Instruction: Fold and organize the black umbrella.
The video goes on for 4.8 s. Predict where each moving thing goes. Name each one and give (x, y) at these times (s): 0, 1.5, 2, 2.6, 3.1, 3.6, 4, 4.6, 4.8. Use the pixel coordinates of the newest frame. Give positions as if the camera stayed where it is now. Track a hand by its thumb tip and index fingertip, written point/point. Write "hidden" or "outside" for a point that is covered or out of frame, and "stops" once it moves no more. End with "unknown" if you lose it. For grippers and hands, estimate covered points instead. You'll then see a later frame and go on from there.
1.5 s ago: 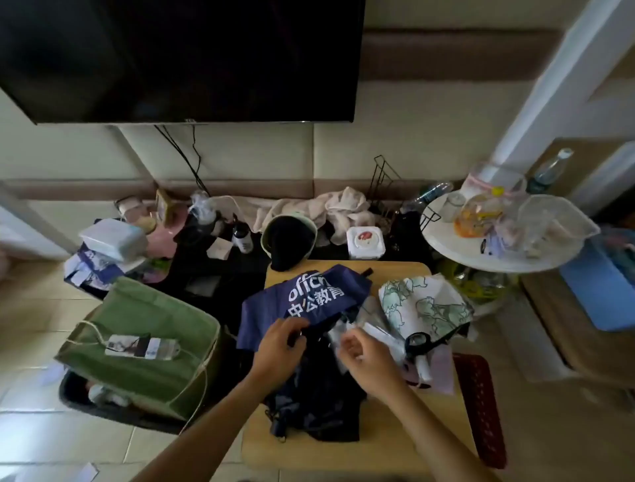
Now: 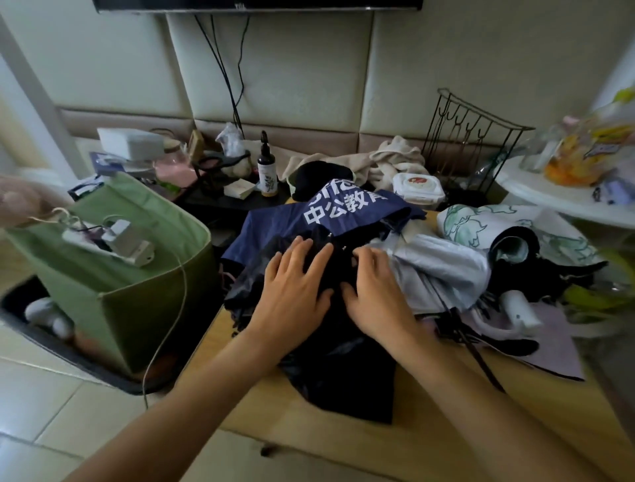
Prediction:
black folding umbrella: (322, 328) (305, 332) (334, 310) (328, 295) (330, 275) (319, 289) (327, 285) (336, 298) (330, 298)
left hand: (327, 288)/(326, 243) (273, 324)/(286, 281) (313, 290)/(313, 250) (268, 356)/(275, 350) (319, 349)/(309, 301) (266, 305)/(273, 303) (280, 326)/(285, 307) (295, 319)/(292, 304) (286, 321)/(294, 285)
right hand: (344, 285)/(353, 260) (416, 316)/(417, 281) (407, 292)/(410, 268) (349, 326)/(346, 306) (329, 345)/(326, 294) (320, 313)/(324, 323) (311, 320)/(311, 320) (303, 328)/(299, 334) (344, 285)/(332, 274)

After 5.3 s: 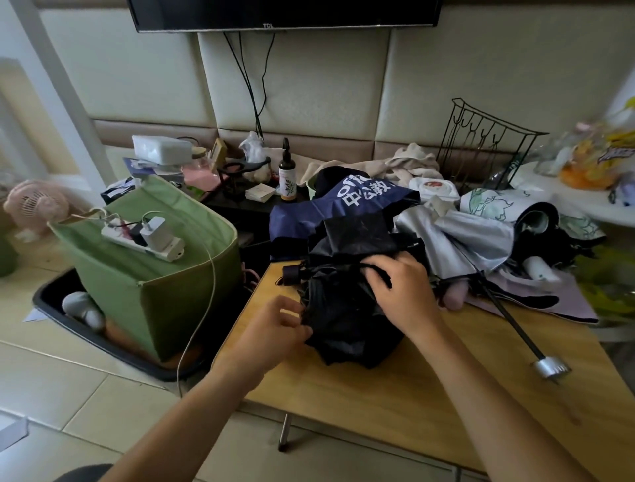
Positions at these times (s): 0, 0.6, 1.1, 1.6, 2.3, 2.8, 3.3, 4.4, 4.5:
black folding umbrella: (352, 286) (355, 283) (352, 277) (351, 279) (357, 283) (361, 278) (359, 280) (357, 275) (358, 274)
left hand: (311, 327)/(305, 311) (331, 314)/(321, 312) (321, 270)/(319, 287) (320, 302)/(319, 305) (336, 305)/(323, 305) (328, 300)/(315, 321) (314, 284)/(323, 305) (329, 295)/(325, 309) (317, 282)/(320, 296)
right hand: (367, 269)/(363, 263) (393, 227)/(390, 227) (329, 284)/(352, 253) (359, 280)/(355, 273) (370, 263)/(371, 267) (340, 344)/(348, 311) (345, 299)/(348, 297) (344, 286)/(345, 269) (328, 298)/(342, 277)

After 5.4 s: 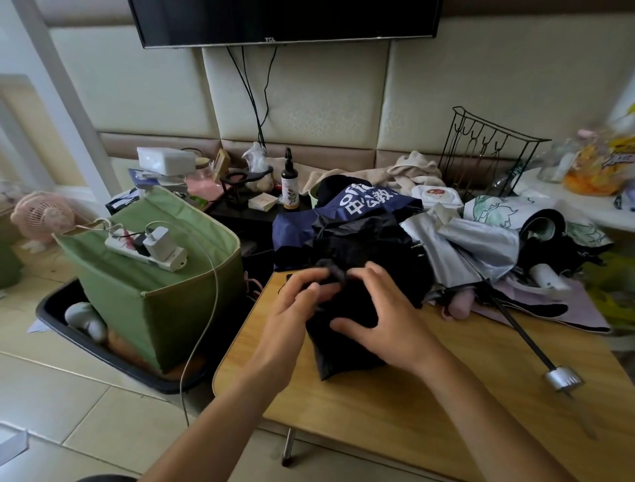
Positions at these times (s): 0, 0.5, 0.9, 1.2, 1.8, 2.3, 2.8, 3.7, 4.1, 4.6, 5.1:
black folding umbrella: (365, 283) (359, 294) (359, 287) (363, 272) (358, 295) (366, 292) (363, 291) stops
left hand: (318, 285)/(333, 275) (341, 350)/(318, 329) (335, 312)/(315, 293) (344, 339)/(313, 306) (322, 324)/(303, 304) (310, 299)/(304, 300) (310, 309)/(296, 306) (306, 330)/(305, 332) (304, 315)/(305, 327) (323, 331)/(324, 319) (309, 327)/(312, 332)
right hand: (333, 321)/(343, 280) (364, 269)/(363, 271) (389, 241)/(389, 255) (400, 238)/(397, 254) (359, 278)/(362, 287) (305, 371)/(323, 342) (325, 392)/(328, 385) (341, 324)/(347, 313) (347, 316)/(348, 297) (349, 317)/(349, 300) (312, 333)/(342, 339)

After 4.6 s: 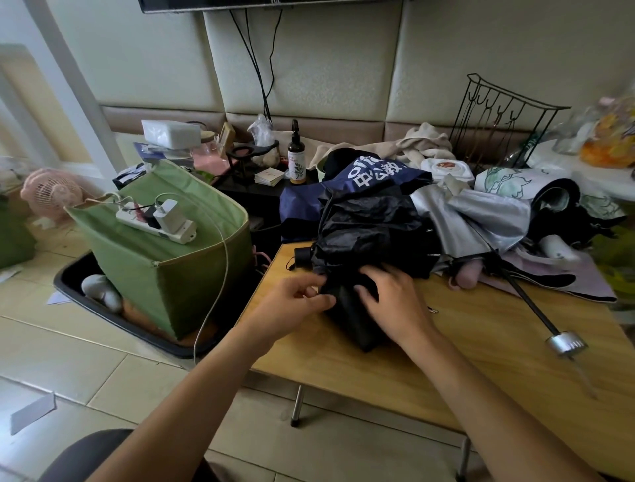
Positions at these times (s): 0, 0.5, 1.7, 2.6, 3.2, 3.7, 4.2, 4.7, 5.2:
left hand: (333, 297)/(333, 286) (319, 294)/(322, 299) (319, 297)/(307, 302) (326, 304)/(326, 292) (311, 269)/(316, 272) (314, 273)/(316, 272) (323, 291)/(311, 277) (323, 276)/(315, 277) (319, 309)/(319, 282)
right hand: (358, 285)/(357, 269) (322, 298)/(352, 304) (347, 305)/(344, 282) (345, 307)/(362, 305) (358, 285)/(367, 295) (337, 322)/(351, 309) (365, 284)/(360, 272) (330, 328)/(339, 297) (317, 323)/(317, 314)

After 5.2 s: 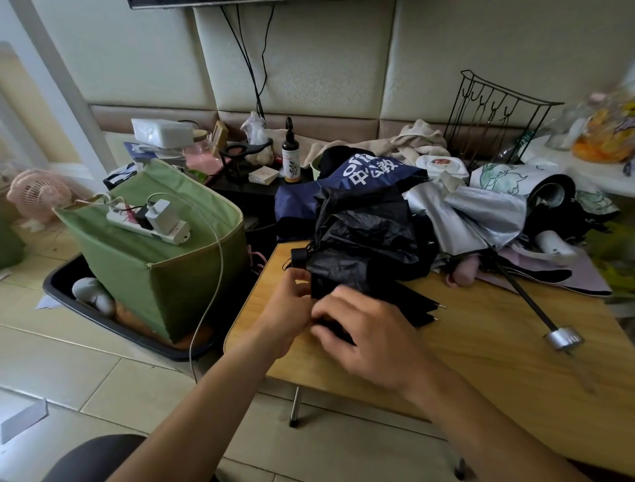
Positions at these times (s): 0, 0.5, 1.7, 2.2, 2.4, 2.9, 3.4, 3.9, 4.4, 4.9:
black folding umbrella: (367, 256) (366, 263) (364, 268) (364, 268) (367, 267) (370, 264) (371, 266) (370, 273) stops
left hand: (317, 309)/(316, 282) (294, 269)/(301, 286) (359, 329)/(353, 285) (346, 314)/(354, 281) (336, 284)/(333, 274) (323, 268)/(333, 252) (339, 290)/(337, 302) (315, 286)/(313, 286) (334, 275)/(320, 281) (326, 257)/(316, 269)
right hand: (315, 324)/(315, 314) (335, 325)/(325, 307) (390, 263)/(391, 245) (374, 266)/(384, 250) (376, 262)/(370, 260) (358, 259)/(351, 280) (352, 279)/(361, 307) (356, 327)/(355, 298) (368, 313)/(361, 313) (398, 268)/(441, 304)

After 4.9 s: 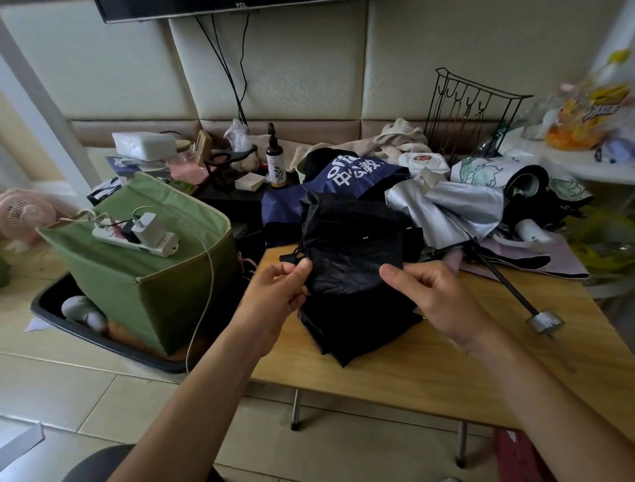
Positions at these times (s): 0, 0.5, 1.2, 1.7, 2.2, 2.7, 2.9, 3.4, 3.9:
black folding umbrella: (357, 273) (358, 277) (358, 271) (360, 274) (359, 270) (359, 261) (355, 266) (351, 259) (349, 260)
left hand: (312, 260)/(303, 272) (324, 269)/(311, 251) (306, 262)/(323, 261) (325, 234)/(321, 237) (311, 228)/(319, 223) (305, 242)/(310, 214) (306, 264)/(311, 218) (326, 279)/(327, 266) (316, 257)/(320, 265)
right hand: (381, 266)/(424, 298) (398, 250)/(428, 286) (405, 232)/(404, 253) (408, 218)/(408, 235) (408, 203)/(408, 208) (317, 333)/(322, 311) (351, 269)/(352, 275) (368, 238)/(364, 234) (354, 259)/(355, 234)

